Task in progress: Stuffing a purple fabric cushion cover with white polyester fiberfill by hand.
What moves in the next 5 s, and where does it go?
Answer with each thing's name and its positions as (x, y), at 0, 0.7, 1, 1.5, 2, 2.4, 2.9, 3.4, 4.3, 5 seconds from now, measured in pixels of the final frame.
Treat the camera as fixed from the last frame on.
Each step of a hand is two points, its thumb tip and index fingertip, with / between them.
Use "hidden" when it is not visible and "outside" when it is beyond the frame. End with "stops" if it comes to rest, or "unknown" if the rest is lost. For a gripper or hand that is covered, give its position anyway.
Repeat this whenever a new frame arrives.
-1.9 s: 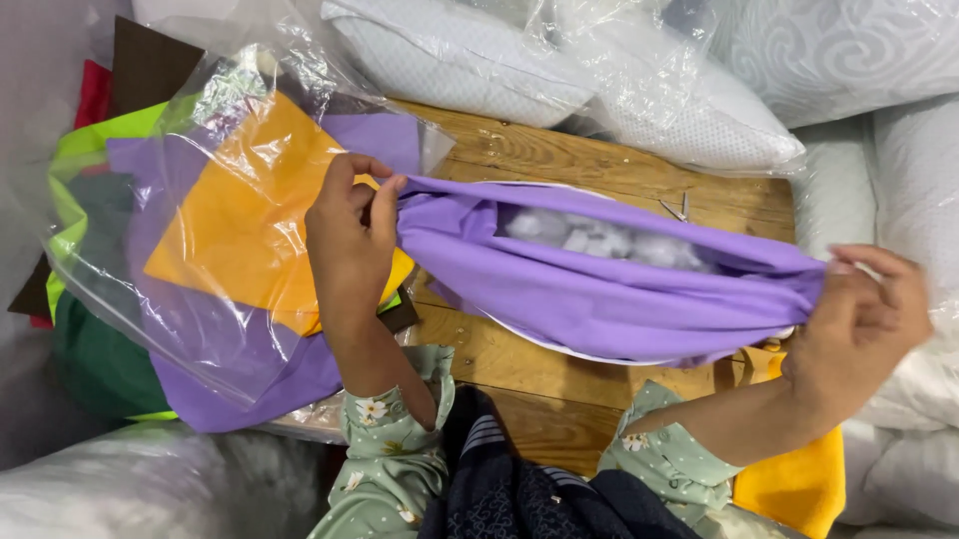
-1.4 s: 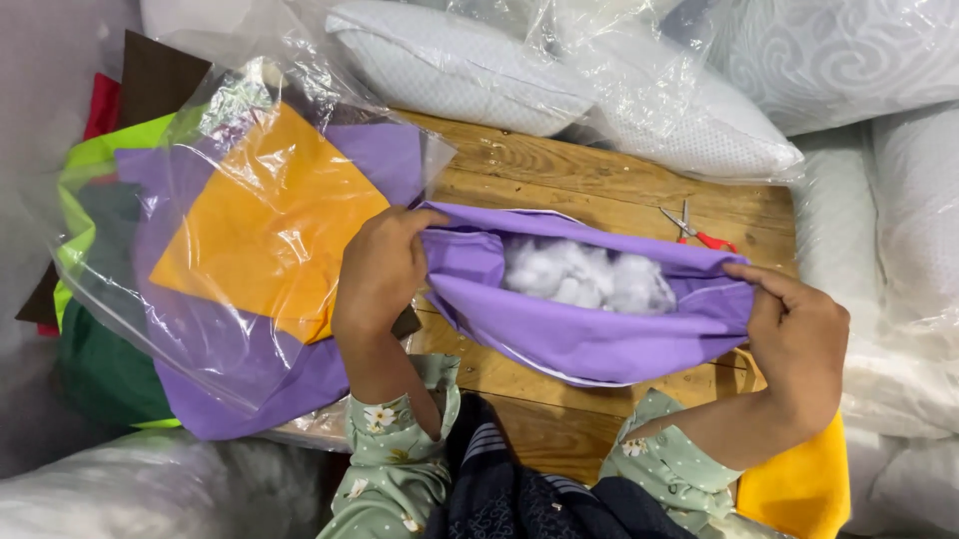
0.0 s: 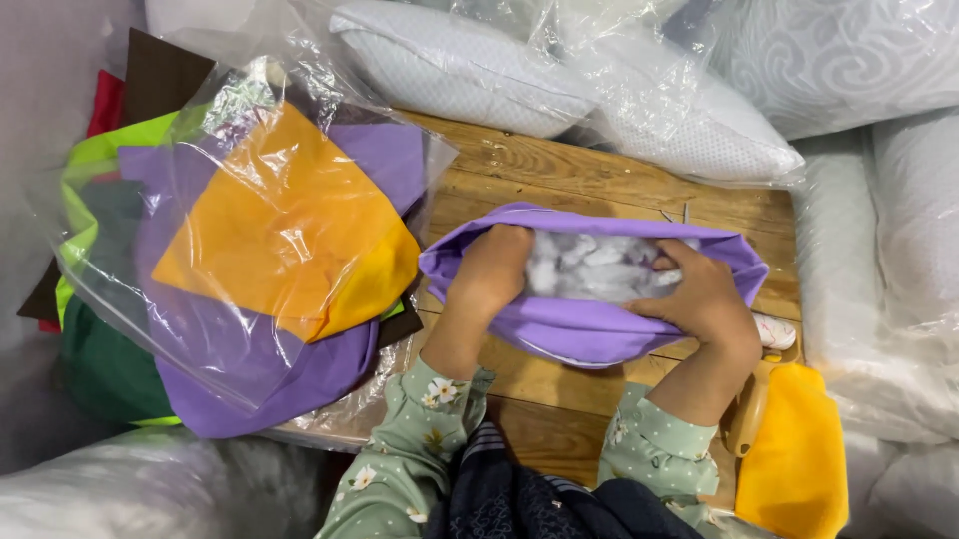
purple fabric cushion cover: (592, 287) (641, 250) (548, 259) (595, 294) stops
handful of white fiberfill: hidden hidden hidden hidden outside outside outside (51, 474) (650, 299) (564, 268)
left hand: (520, 262)/(521, 254) (524, 349)/(529, 312) (365, 512)/(352, 497) outside outside outside outside outside (656, 386)/(689, 266) (538, 265)/(559, 241)
right hand: (632, 309)/(651, 245) (712, 252)/(718, 228) (483, 384)/(467, 374) outside outside outside outside (145, 522)/(200, 481) (610, 342)/(636, 309) (622, 258)/(633, 200)

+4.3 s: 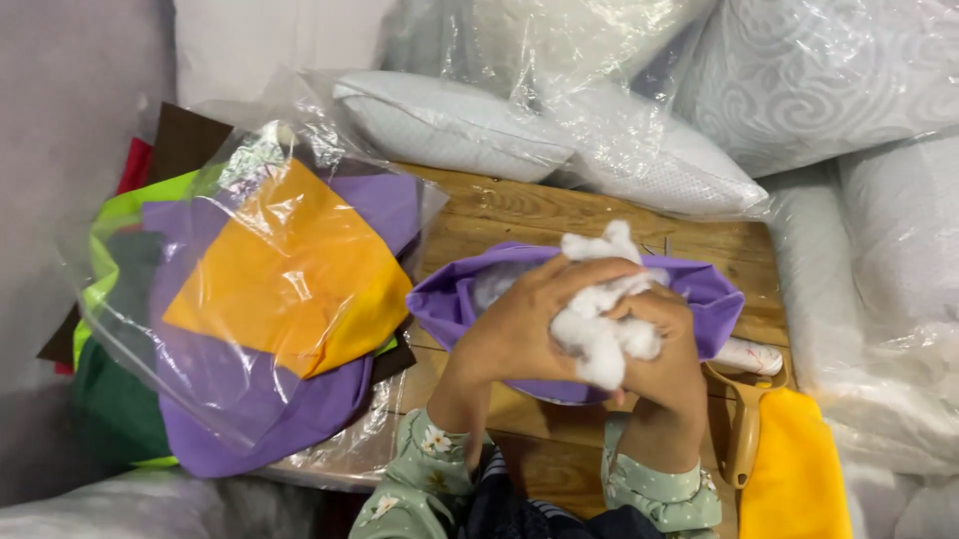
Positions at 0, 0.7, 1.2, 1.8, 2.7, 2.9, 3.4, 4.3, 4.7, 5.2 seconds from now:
handful of white fiberfill: (607, 307) (539, 288) (539, 276) (540, 268) (485, 273) (481, 272) (540, 290) (522, 258) (560, 267) (489, 249)
left hand: (611, 385)/(632, 271) (515, 286)/(533, 264) (535, 286)/(542, 248) (550, 279)/(544, 237) (494, 274)/(478, 213) (486, 259)/(482, 211) (545, 308)/(553, 242) (544, 254)/(555, 216) (548, 292)/(575, 216) (523, 251)/(499, 192)
right hand: (578, 352)/(601, 321) (588, 276)/(594, 222) (572, 279)/(575, 275) (590, 272)/(589, 247) (721, 281)/(716, 267) (697, 282)/(697, 265) (605, 326)/(633, 245) (588, 305)/(587, 266) (541, 340)/(582, 264) (671, 262)/(664, 258)

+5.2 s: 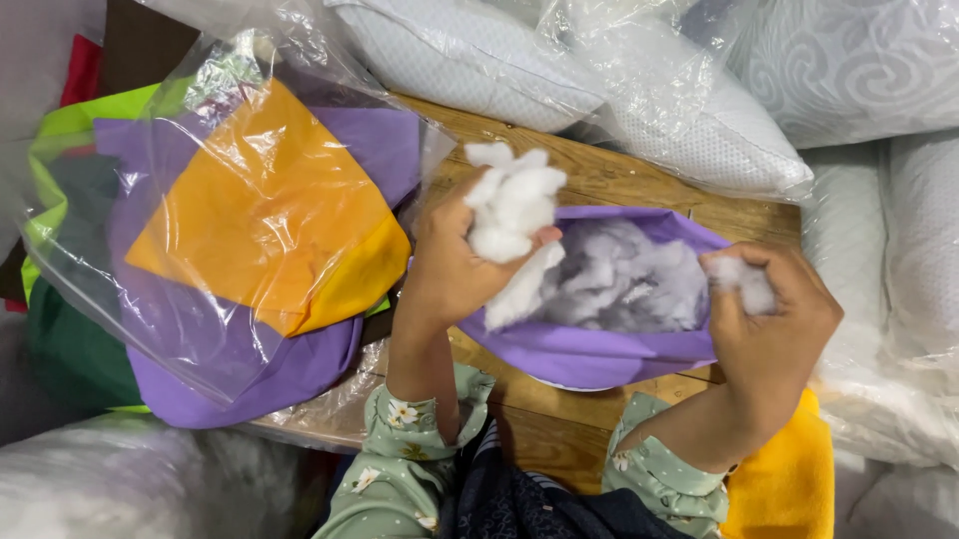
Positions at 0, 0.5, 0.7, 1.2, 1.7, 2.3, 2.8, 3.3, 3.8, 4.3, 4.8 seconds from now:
purple fabric cushion cover: (593, 299) (593, 299) (593, 299) (593, 299) (593, 299) (593, 299) (593, 299) (593, 299) (575, 287) (575, 301) (575, 301)
handful of white fiberfill: (512, 228) (542, 219) (557, 241) (595, 283) (557, 272) (588, 292) (534, 289) (603, 320) (516, 247) (558, 279) (559, 267)
left hand: (556, 238)/(533, 163) (552, 245)/(525, 152) (542, 252)/(563, 186) (574, 283)/(604, 259) (554, 278)/(581, 221) (594, 293)/(611, 267) (502, 288)/(547, 266) (590, 327)/(607, 310) (505, 251)/(512, 197) (602, 283)/(575, 150) (576, 275)/(591, 253)
right hand: (722, 262)/(716, 258) (600, 281)/(586, 278) (601, 289)/(591, 279) (680, 299)/(662, 277) (647, 285)/(653, 254) (608, 307)/(618, 265) (716, 302)/(705, 293) (641, 301)/(631, 294) (623, 335)/(640, 258) (683, 285)/(713, 253) (653, 286)/(663, 292)

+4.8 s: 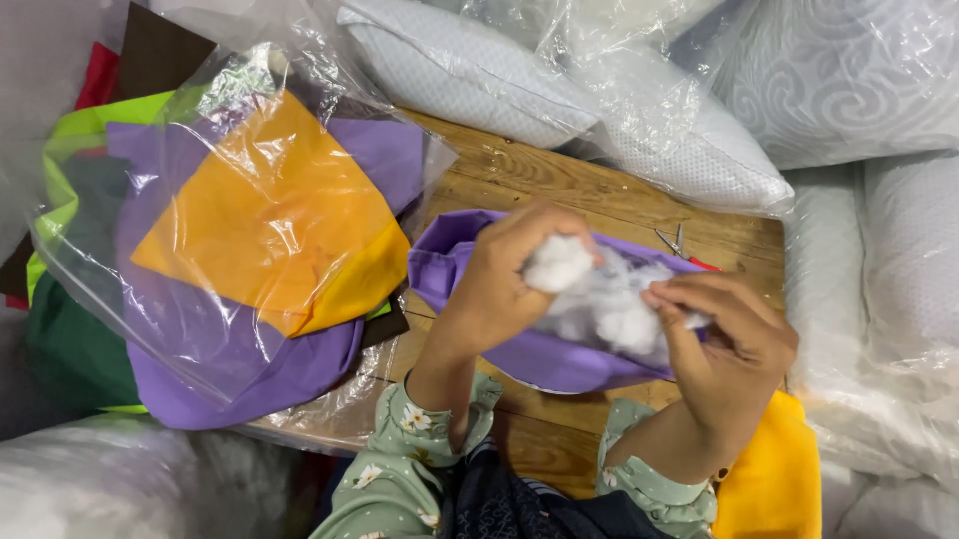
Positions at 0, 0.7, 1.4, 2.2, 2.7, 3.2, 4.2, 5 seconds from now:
handful of white fiberfill: (560, 266) (584, 282) (501, 233) (554, 234) (607, 286) (481, 227) (575, 284) (525, 257)
left hand: (576, 275)/(591, 251) (586, 252)/(585, 234) (489, 197)/(487, 201) (540, 213)/(544, 193) (617, 259)/(586, 272) (466, 195)/(467, 210) (589, 250)/(572, 288) (544, 207)/(531, 257)
right hand: (648, 286)/(658, 291) (629, 331)/(665, 262) (702, 280)/(708, 281) (614, 301)/(631, 249) (653, 307)/(641, 295) (667, 287)/(669, 266) (586, 289)/(590, 293) (635, 300)/(647, 275)

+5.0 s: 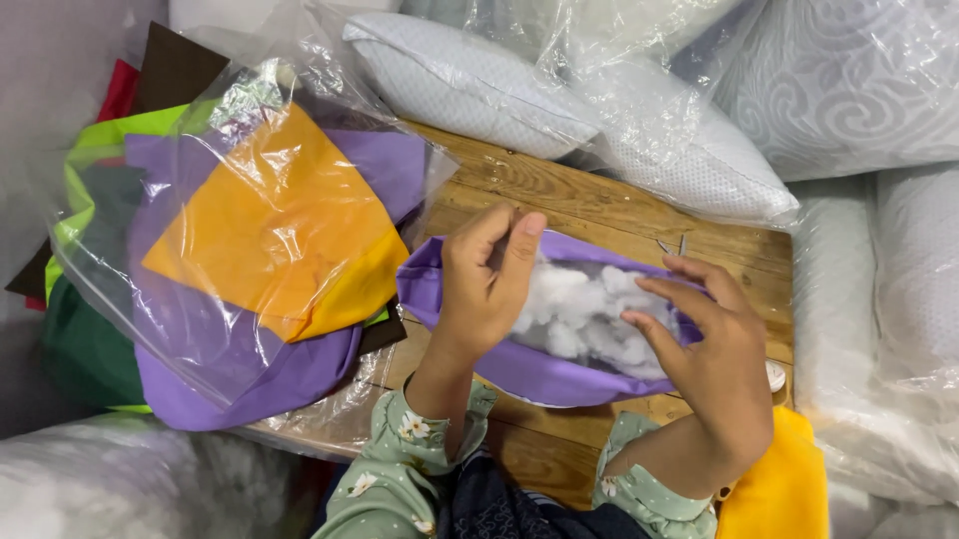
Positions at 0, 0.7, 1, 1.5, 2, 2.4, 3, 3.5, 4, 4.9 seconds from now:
handful of white fiberfill: (512, 262) (543, 291) (438, 244) (478, 241) (580, 266) (484, 246) (606, 289) (602, 294) (637, 293) hidden
left hand: (531, 213)/(520, 262) (537, 236)/(503, 267) (410, 195)/(414, 241) (440, 205)/(477, 213) (562, 237)/(589, 246) (448, 193)/(478, 205) (613, 307)/(620, 261) (553, 283)/(567, 283) (471, 288)/(490, 283) (527, 296)/(524, 272)
right hand: (628, 307)/(639, 282) (654, 323)/(636, 322) (688, 321)/(676, 302) (563, 309)/(568, 308) (578, 353)/(627, 274) (679, 297)/(710, 296) (620, 298)/(616, 269) (637, 310)/(657, 329) (673, 298)/(701, 290) (634, 310)/(647, 281)

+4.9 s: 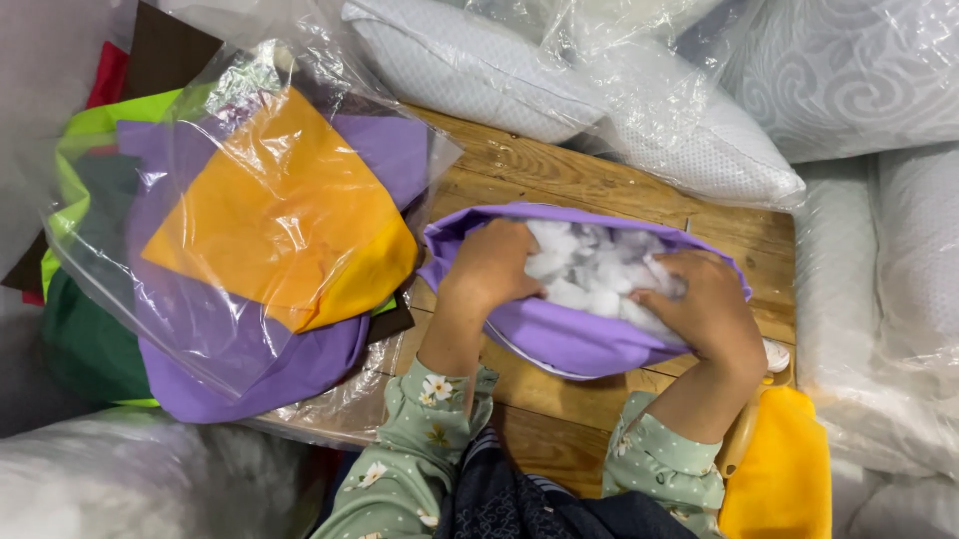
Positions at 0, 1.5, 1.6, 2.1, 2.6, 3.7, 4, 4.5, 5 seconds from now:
purple fabric cushion cover: (584, 292) (578, 300) (574, 300) (582, 313) (574, 330) (556, 352) (552, 349) (600, 374) (566, 390)
left hand: (538, 286)/(533, 261) (534, 299)/(538, 277) (545, 302)/(541, 275) (470, 292)/(467, 271) (426, 313)/(401, 218) (385, 313)/(395, 292) (383, 310)/(387, 303) (332, 285)/(341, 282) (363, 322)/(361, 282)
right hand: (644, 298)/(657, 269) (601, 325)/(591, 286) (570, 315)/(565, 281) (752, 293)/(795, 266) (766, 364)/(755, 339) (670, 384)/(687, 362) (697, 365)/(700, 363) (855, 389)/(859, 387) (815, 411)/(830, 397)

